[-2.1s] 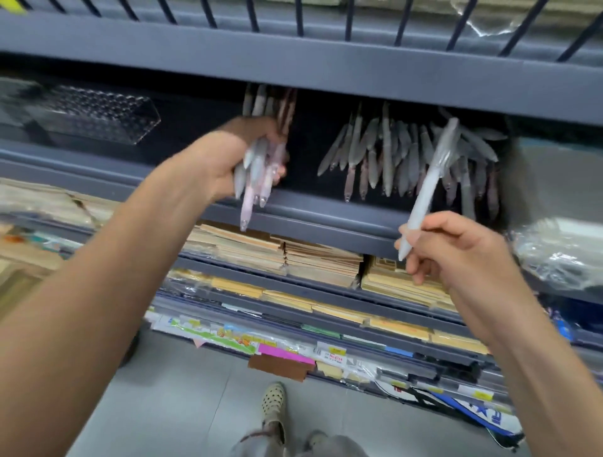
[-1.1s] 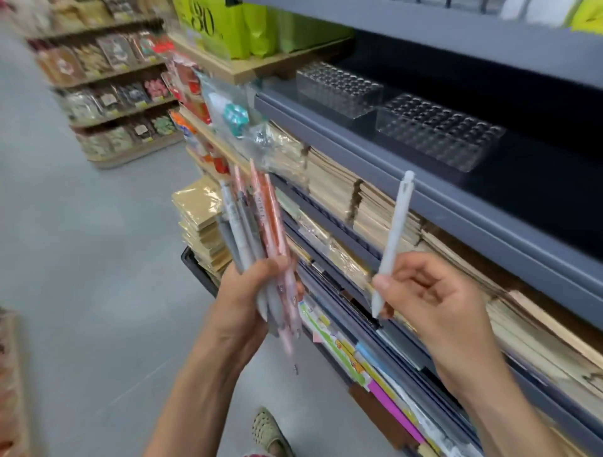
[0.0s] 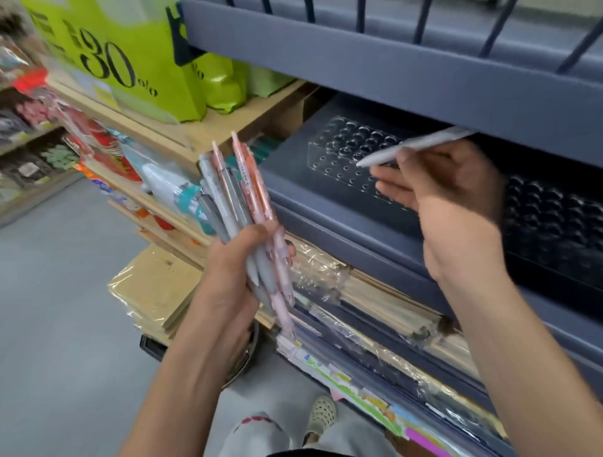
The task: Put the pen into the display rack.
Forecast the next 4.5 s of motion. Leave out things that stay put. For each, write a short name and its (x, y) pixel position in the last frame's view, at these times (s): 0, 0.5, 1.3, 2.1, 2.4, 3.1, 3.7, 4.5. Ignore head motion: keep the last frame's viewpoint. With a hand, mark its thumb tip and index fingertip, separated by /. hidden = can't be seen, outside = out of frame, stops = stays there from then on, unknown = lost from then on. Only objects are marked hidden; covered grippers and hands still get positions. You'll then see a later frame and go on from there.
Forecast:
bunch of gray and pink pens: (250, 226) (225, 202) (216, 206) (250, 229) (290, 248) (321, 261) (310, 268) (320, 261)
white pen: (416, 146) (356, 103) (348, 101) (342, 108) stops
pink pen: hidden hidden hidden (291, 221) (412, 211) (527, 174) (527, 166) (525, 168)
pink pen: hidden hidden hidden (283, 211) (320, 236) (352, 234) (364, 244) (502, 221)
left hand: (278, 229)/(276, 219) (250, 208)/(258, 207) (232, 215)/(248, 210) (274, 247)/(282, 238) (320, 267)/(326, 258) (356, 278)/(352, 265) (348, 290)/(346, 276) (355, 284)/(362, 272)
right hand: (401, 151)/(406, 147) (374, 95)/(342, 95) (342, 105)/(353, 105) (287, 195)/(287, 204) (426, 190)/(412, 194) (562, 151)/(519, 181) (542, 156)/(530, 160) (525, 224)/(505, 219)

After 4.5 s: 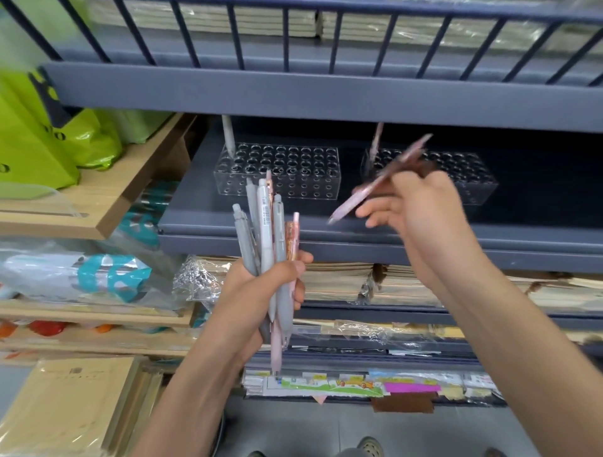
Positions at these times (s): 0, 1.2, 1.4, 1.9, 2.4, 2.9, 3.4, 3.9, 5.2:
bunch of gray and pink pens: (269, 264) (261, 262) (257, 261) (259, 270) (277, 270) (289, 267) (274, 265) (247, 267) (155, 283)
pink pen: (380, 179) (380, 147) (382, 145) (384, 144) (384, 144) (384, 144) hidden hidden hidden
pink pen: (294, 250) (290, 259) (288, 262) (292, 269) (340, 224) (426, 149) (384, 153) (384, 151) (364, 153)
gray pen: hidden hidden hidden (274, 271) (291, 270) (304, 264) (289, 264) (261, 266) (203, 237)
left hand: (306, 268)/(307, 257) (298, 260)/(291, 257) (294, 265)/(288, 262) (302, 275)/(296, 263) (314, 277)/(310, 272) (325, 252)/(315, 270) (304, 242)/(297, 248) (279, 254)/(276, 250) (181, 271)/(195, 278)
right hand: (393, 176)/(381, 176) (384, 127)/(384, 142) (395, 127)/(396, 142) (296, 238)/(295, 234) (352, 202)/(348, 204) (440, 147)/(449, 138) (408, 139)/(394, 149) (398, 137)/(395, 150) (212, 203)/(212, 207)

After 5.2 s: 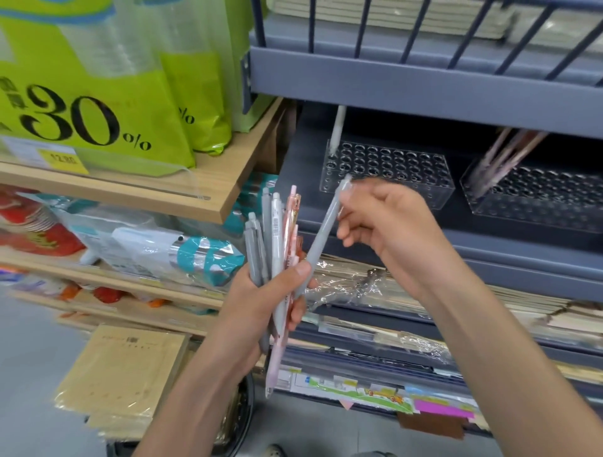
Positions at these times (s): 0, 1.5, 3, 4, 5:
bunch of gray and pink pens: (274, 273) (261, 267) (382, 265) (386, 277) (380, 283)
gray pen: (323, 234) (336, 134) (342, 138) stops
pink pen: hidden (273, 229) (544, 178) (524, 175) (506, 174)
pink pen: hidden hidden (386, 310) (393, 322) (388, 332)
left hand: (310, 266)/(304, 273) (286, 264)/(286, 254) (413, 264)/(414, 271) (414, 267)/(418, 275) (408, 276)/(409, 280)
right hand: (338, 201)/(333, 205) (336, 118)/(343, 129) (587, 165)/(585, 159) (535, 145)/(537, 159) (524, 156)/(512, 155)

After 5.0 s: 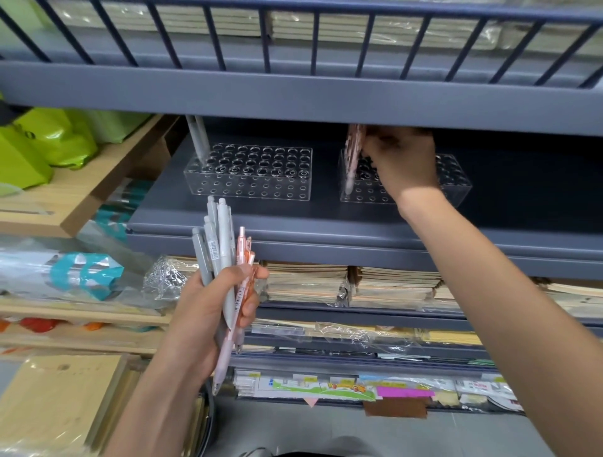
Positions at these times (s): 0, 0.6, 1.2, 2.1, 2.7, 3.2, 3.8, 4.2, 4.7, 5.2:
bunch of gray and pink pens: (226, 278) (220, 274) (211, 280) (290, 257) (294, 252) (269, 263) (247, 263) (262, 259) (299, 252) (304, 251)
pink pen: (241, 259) (235, 255) (227, 266) (339, 213) (397, 159) (373, 142) (365, 142) hidden hidden hidden
pink pen: (234, 325) (227, 320) (214, 327) (290, 306) (301, 297) (277, 308) (257, 309) (270, 302) (346, 241) (407, 165)
white pen: hidden hidden hidden (302, 246) (308, 241) (281, 251) (260, 252) (275, 248) (314, 249) (318, 247)
left hand: (250, 268)/(265, 271) (248, 265)/(260, 269) (241, 279)/(238, 281) (320, 258)/(324, 258) (330, 248)/(323, 244) (301, 255)/(291, 250) (280, 257)/(275, 250) (294, 255)/(288, 251) (331, 256)/(331, 255) (331, 243)/(334, 247)
right hand: (369, 142)/(359, 142) (399, 136)/(391, 131) (236, 247)/(239, 249) (363, 181)/(354, 187) (425, 144)/(425, 143) (396, 136)/(380, 145) (377, 128)/(373, 138) (317, 235)/(315, 237) (375, 200)/(372, 202) (424, 156)/(419, 157)

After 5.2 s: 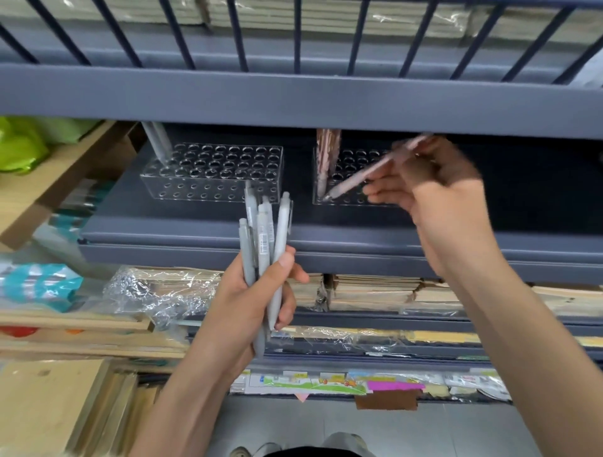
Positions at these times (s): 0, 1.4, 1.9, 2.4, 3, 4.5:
bunch of gray and pink pens: (264, 264) (178, 281) (109, 306) (91, 308) (64, 311) (68, 308)
pink pen: (377, 167) (339, 147) hidden hidden hidden hidden
white pen: (279, 259) (202, 273) (143, 293) (127, 263) (152, 140) (117, 144)
gray pen: hidden (190, 256) (128, 282) (113, 287) (76, 300) (89, 297)
light gray pen: hidden (179, 271) (112, 296) (97, 301) (65, 306) (74, 302)
left hand: (292, 255)/(298, 257) (197, 278)/(215, 290) (124, 299)/(155, 311) (101, 305)/(140, 303) (75, 307)/(101, 298) (83, 294)/(119, 292)
right hand: (394, 157)/(389, 158) (369, 135)/(365, 136) (166, 248)/(164, 237) (130, 239)/(130, 231) (165, 137)/(153, 135) (98, 257)/(106, 252)

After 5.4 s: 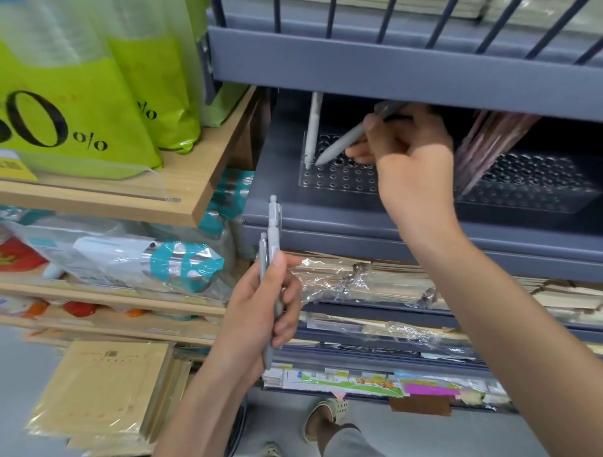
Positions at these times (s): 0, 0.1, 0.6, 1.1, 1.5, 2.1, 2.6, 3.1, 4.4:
bunch of gray and pink pens: (271, 273) (270, 274) (258, 288) (257, 290) (250, 290) (256, 294) (276, 294) (284, 287) (275, 292)
gray pen: (356, 134) (345, 128) (314, 135) (312, 135) (312, 137) stops
light gray pen: (268, 280) (268, 280) (270, 280) (273, 280) (265, 283) (271, 286) (299, 296) (332, 242) (328, 123)
left hand: (283, 256)/(301, 268) (275, 254)/(300, 266) (271, 271)/(276, 287) (276, 273)/(276, 299) (267, 277)/(268, 298) (272, 275)/(278, 302) (293, 275)/(300, 285) (306, 273)/(312, 283) (282, 276)/(303, 278)
right hand: (373, 119)/(376, 121) (363, 111)/(365, 116) (314, 125)/(323, 125) (306, 130)/(318, 135) (308, 139)/(318, 140) (316, 132)/(324, 129) (316, 250)/(318, 244) (329, 245)/(333, 246) (334, 115)/(330, 118)

